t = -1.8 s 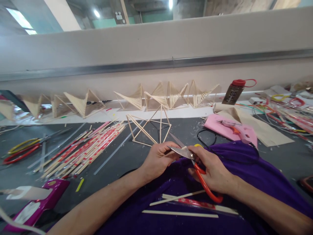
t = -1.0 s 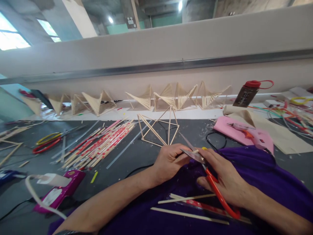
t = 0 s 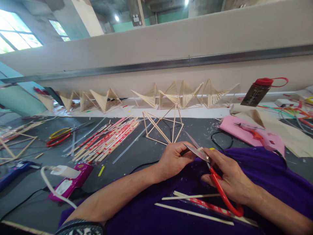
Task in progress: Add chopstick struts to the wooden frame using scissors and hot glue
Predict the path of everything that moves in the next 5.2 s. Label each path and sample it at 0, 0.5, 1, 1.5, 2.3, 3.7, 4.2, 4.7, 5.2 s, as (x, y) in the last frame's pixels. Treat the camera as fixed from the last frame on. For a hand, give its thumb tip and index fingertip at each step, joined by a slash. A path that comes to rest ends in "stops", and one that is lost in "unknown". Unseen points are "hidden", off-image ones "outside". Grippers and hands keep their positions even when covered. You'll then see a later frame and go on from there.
left hand: (198, 158)/(200, 157) (198, 155)/(200, 157) (199, 152)/(196, 163) (199, 155)/(198, 166) (201, 156)/(198, 158) (200, 155)/(199, 163) (200, 157)/(199, 167) (202, 159)/(200, 168) (203, 162)/(199, 163)
right hand: (205, 175)/(201, 152) (203, 174)/(201, 151) (202, 176)/(201, 150) (205, 177)/(202, 153) (212, 172)/(203, 155) (204, 175)/(202, 151) (205, 178)/(201, 150) stops

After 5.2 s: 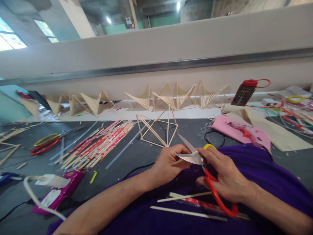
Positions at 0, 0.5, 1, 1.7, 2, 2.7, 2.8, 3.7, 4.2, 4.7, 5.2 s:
left hand: (195, 161)/(192, 162) (192, 159)/(194, 166) (193, 164)/(195, 169) (198, 165)/(191, 174) (197, 161)/(194, 168) (193, 158)/(193, 168) (193, 159)/(193, 168) (197, 161)/(194, 168) (196, 157)/(191, 161) (194, 156)/(192, 164) (193, 158)/(195, 164)
right hand: (199, 177)/(196, 153) (199, 176)/(195, 151) (199, 178)/(194, 151) (201, 180)/(195, 157) (206, 172)/(196, 154) (199, 177)/(196, 152) (199, 176)/(196, 152) (200, 178)/(195, 157) (206, 172)/(195, 156) (198, 176)/(194, 150) (198, 179)/(195, 150)

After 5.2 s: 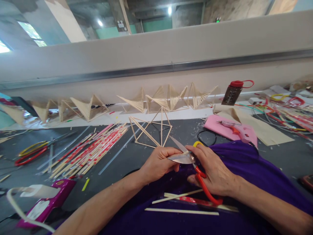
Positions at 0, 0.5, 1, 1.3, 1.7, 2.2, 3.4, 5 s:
scissors with one red and one yellow handle: (194, 163) (194, 164) (194, 163) (194, 163) (194, 163) (193, 164) (193, 164) (239, 171)
wooden chopstick strut: (184, 153) (183, 153) (184, 152) (184, 151) (184, 153) (185, 154) (185, 152) (145, 144)
left hand: (185, 158)/(187, 164) (182, 156)/(183, 165) (184, 156)/(180, 171) (184, 156)/(180, 169) (184, 155)/(184, 162) (184, 157)/(184, 164) (185, 156)/(183, 165) (139, 117)/(142, 117)
right hand: (191, 178)/(187, 149) (193, 178)/(185, 152) (193, 178)/(186, 154) (192, 177)/(187, 153) (192, 176)/(187, 152) (190, 179)/(186, 150) (197, 173)/(186, 157) (235, 169)/(229, 162)

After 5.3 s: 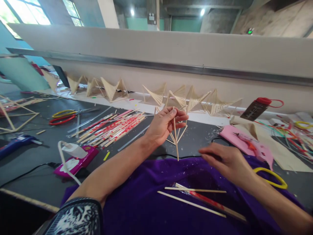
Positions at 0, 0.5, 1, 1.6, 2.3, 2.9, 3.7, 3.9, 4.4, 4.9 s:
wooden chopstick strut: (176, 135) (175, 134) (193, 130) (198, 132) (191, 123) (183, 121) (194, 134) stops
left hand: (178, 111)/(179, 112) (184, 114)/(184, 114) (194, 128)/(195, 126) (156, 105)/(155, 99) (195, 134)/(196, 128) (198, 134)/(197, 134) (203, 144)/(201, 145) stops
right hand: (205, 156)/(199, 155) (176, 141)/(175, 141) (192, 140)/(191, 142) (200, 135)/(198, 138) (198, 136)/(197, 139) (196, 141)/(196, 142) (260, 149)/(261, 153) (260, 149)/(262, 153) (260, 147)/(263, 152) (256, 146)/(261, 149)

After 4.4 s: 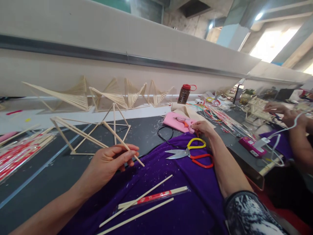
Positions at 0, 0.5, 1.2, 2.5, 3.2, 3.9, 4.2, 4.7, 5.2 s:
wooden chopstick strut: (124, 144) (124, 143) (117, 139) (74, 125) (76, 125) stops
pink hot glue gun: (186, 123) (187, 121) (216, 11) (156, 126) (153, 128) stops
left hand: (136, 152)/(139, 151) (137, 153)/(139, 151) (135, 151)/(135, 150) (91, 128)/(97, 122) (93, 128)/(99, 123) stops
right hand: (191, 127)/(194, 129) (189, 127)/(192, 128) (208, 41)/(203, 48) (158, 131)/(153, 136) (155, 132)/(154, 141) stops

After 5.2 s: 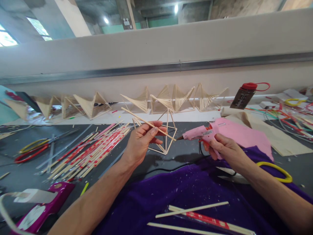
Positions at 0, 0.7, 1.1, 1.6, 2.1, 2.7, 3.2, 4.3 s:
wooden chopstick strut: (149, 124) (149, 124) (148, 124) (149, 124) (149, 125) (162, 134) (174, 149) (177, 153)
pink hot glue gun: (205, 134) (205, 134) (204, 135) (204, 135) (204, 135) (213, 127) (218, 127) (218, 130)
left hand: (159, 128)/(161, 124) (159, 128)/(161, 124) (160, 128)/(161, 126) (160, 128)/(162, 126) (160, 128)/(162, 126) (170, 139)/(171, 138) (179, 155)/(183, 157) (180, 161)/(187, 161)
right hand: (210, 140)/(209, 150) (209, 140)/(209, 150) (209, 142)/(209, 151) (209, 142)/(208, 150) (209, 142)/(207, 151) (218, 134)/(210, 141) (224, 140)/(217, 144) (224, 145)/(219, 153)

